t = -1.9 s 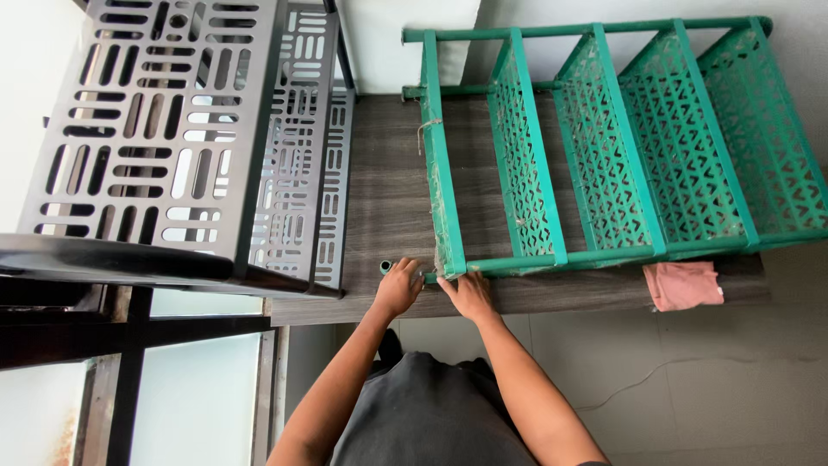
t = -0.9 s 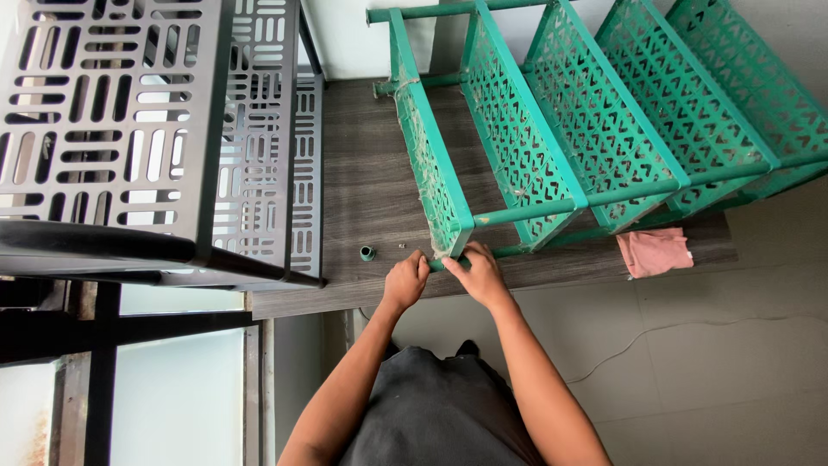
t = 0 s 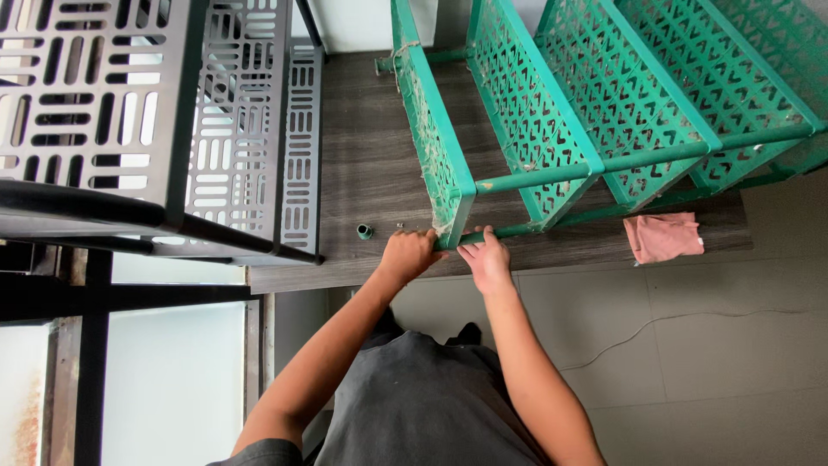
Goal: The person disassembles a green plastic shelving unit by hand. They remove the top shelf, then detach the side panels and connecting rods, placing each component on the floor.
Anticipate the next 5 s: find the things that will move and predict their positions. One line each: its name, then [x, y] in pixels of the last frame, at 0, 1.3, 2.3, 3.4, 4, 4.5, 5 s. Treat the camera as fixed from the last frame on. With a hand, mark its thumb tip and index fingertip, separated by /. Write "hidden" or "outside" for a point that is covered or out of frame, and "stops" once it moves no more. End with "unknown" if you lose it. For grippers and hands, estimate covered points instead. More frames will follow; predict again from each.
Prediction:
green plastic shelving unit: [602, 104] [618, 78] [619, 92] [587, 88] [563, 91] [631, 85] [627, 73]
small green end cap: hidden hidden hidden [377, 243] [359, 242] [364, 228] [364, 228]
left hand: [447, 256]/[429, 242] [446, 221]/[435, 238] [446, 222]/[435, 241] [385, 246]/[379, 236] [365, 248]/[354, 233] [398, 248]/[391, 234] [434, 235]/[429, 225]
right hand: [490, 228]/[477, 229] [449, 232]/[468, 228] [453, 235]/[466, 230] [438, 240]/[453, 237] [432, 242]/[441, 231] [440, 236]/[449, 226] [485, 222]/[488, 214]

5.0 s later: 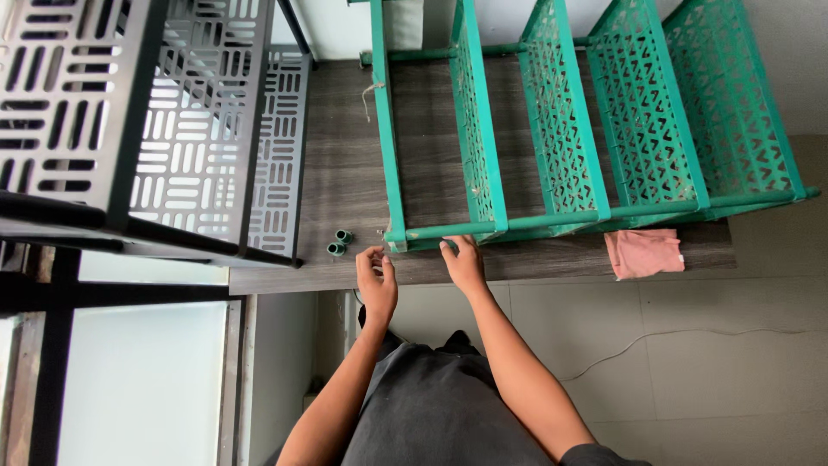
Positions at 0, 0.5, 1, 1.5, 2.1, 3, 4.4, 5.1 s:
green plastic shelving unit: [567, 116] [567, 116] [536, 108] [533, 109] [543, 105] [543, 108] stops
left hand: [387, 258]/[382, 248] [359, 220]/[358, 221] [386, 219]/[373, 223] [383, 216]/[383, 219] [392, 206]/[383, 218] [390, 208]/[383, 217] [391, 209]/[385, 217] [365, 220]/[373, 219]
right hand: [443, 244]/[447, 236] [424, 234]/[422, 232] [391, 230]/[397, 229] [388, 232]/[396, 230] [395, 241]/[413, 233] [392, 239]/[409, 236] [391, 239]/[403, 234] [417, 245]/[417, 243]

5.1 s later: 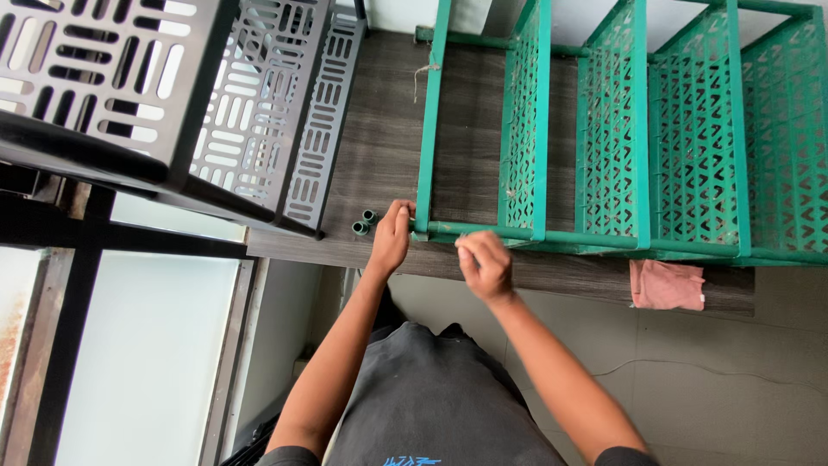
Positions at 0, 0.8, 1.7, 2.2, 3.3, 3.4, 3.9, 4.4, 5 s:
green plastic shelving unit: [621, 132] [633, 132] [630, 133] [637, 132] [635, 131] [638, 127] [630, 134] [622, 135] [620, 140]
left hand: [407, 208]/[414, 208] [441, 246]/[422, 220] [412, 229]/[423, 234] [427, 221]/[434, 242] [419, 219]/[425, 238] [420, 220]/[424, 239] [405, 224]/[413, 235] [402, 227]/[405, 239] [411, 236]/[414, 233]
right hand: [460, 245]/[460, 242] [455, 247]/[455, 234] [450, 251]/[454, 238] [444, 250]/[458, 242] [435, 253]/[451, 235] [433, 252]/[451, 240] [431, 257]/[448, 245] [438, 254]/[449, 242] [439, 249]/[450, 241]

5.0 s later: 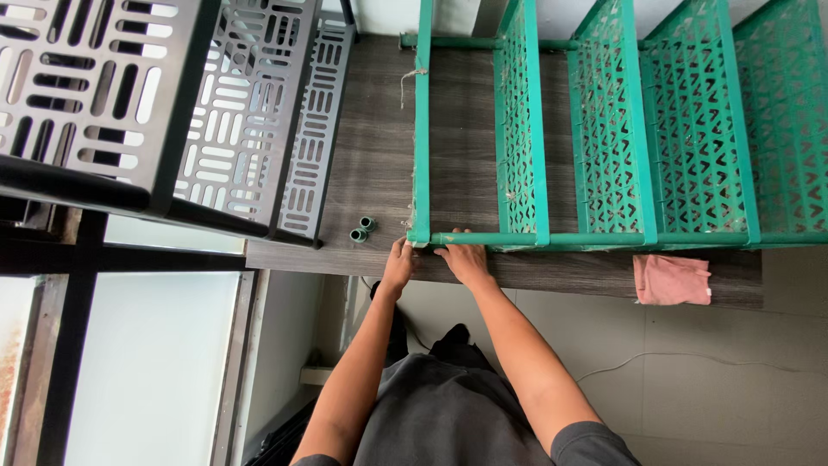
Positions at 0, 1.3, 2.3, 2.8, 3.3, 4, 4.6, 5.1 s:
green plastic shelving unit: [615, 127] [596, 138] stops
curved green handle: hidden [755, 306] [755, 306] [755, 306] [696, 288] [729, 272] outside outside
curved green handle: hidden hidden [787, 250] [787, 250] [787, 250] [806, 276] outside outside
left hand: [409, 241]/[412, 238] [747, 288]/[751, 278] outside [777, 300]/[770, 293] [675, 267]/[675, 259] [701, 268]/[698, 263] outside outside
right hand: [438, 252]/[448, 243] outside outside [777, 284]/[770, 275] [691, 281]/[698, 265] [734, 263]/[735, 262] outside outside

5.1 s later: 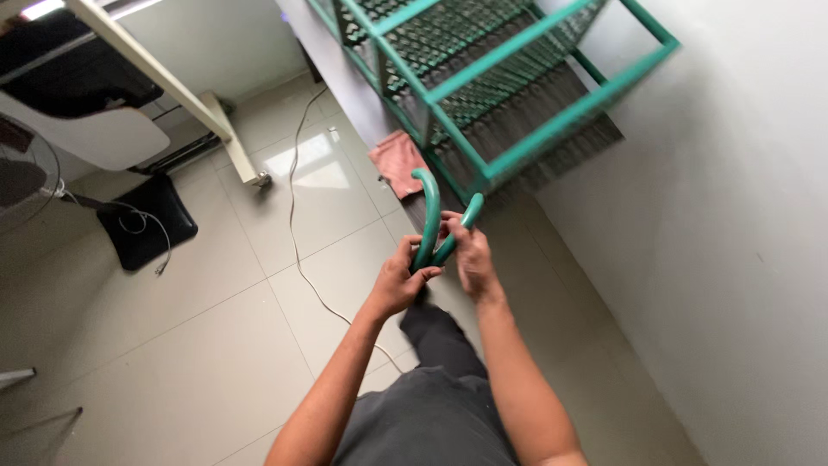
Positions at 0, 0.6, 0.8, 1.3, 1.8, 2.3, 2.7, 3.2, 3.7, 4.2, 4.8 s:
curved green handle: [457, 230] [279, 1] outside outside outside outside outside outside outside outside outside
curved green handle: [432, 214] outside outside outside outside outside outside outside outside outside outside
left hand: [440, 270]/[426, 244] [262, 43]/[265, 40] outside outside outside outside outside outside outside outside outside
right hand: [456, 222]/[443, 219] [282, 1]/[281, 8] outside outside outside outside outside outside outside outside outside

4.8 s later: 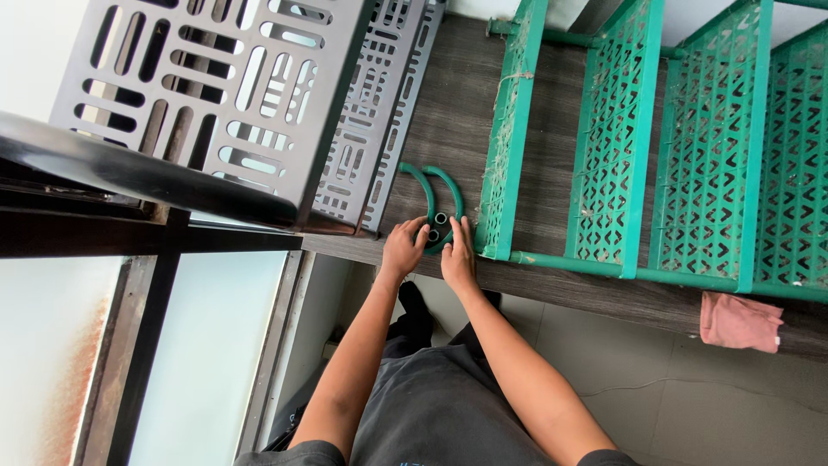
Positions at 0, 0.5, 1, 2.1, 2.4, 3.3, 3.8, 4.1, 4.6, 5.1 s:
green plastic shelving unit: [714, 149] [714, 149] [714, 149] [711, 155] [745, 152] [745, 152] [745, 152] [745, 152] [745, 152] [742, 158]
curved green handle: [458, 210] [476, 216] [476, 216] [476, 216] [476, 216] [476, 216] [476, 216] [476, 216] [476, 216] hidden
pink cloth: [740, 322] [740, 322] [740, 322] [740, 322] [740, 322] [708, 284] [526, 263] [455, 179] [481, 167] [475, 152]
left hand: [427, 227]/[425, 217] [413, 230]/[421, 218] [580, 253]/[594, 239] [502, 214]/[489, 168] [562, 231]/[576, 188] [671, 300]/[686, 280] [504, 247]/[496, 231] [438, 158]/[437, 142] [486, 161]/[473, 137] [528, 176]/[513, 146]
right hand: [449, 244]/[454, 217] [436, 246]/[429, 225] [680, 262]/[677, 247] [603, 213]/[631, 181] [664, 245]/[676, 225] [704, 294]/[709, 283] [577, 256]/[576, 244] [546, 205]/[543, 200] [603, 180]/[616, 165] [630, 198]/[648, 170]

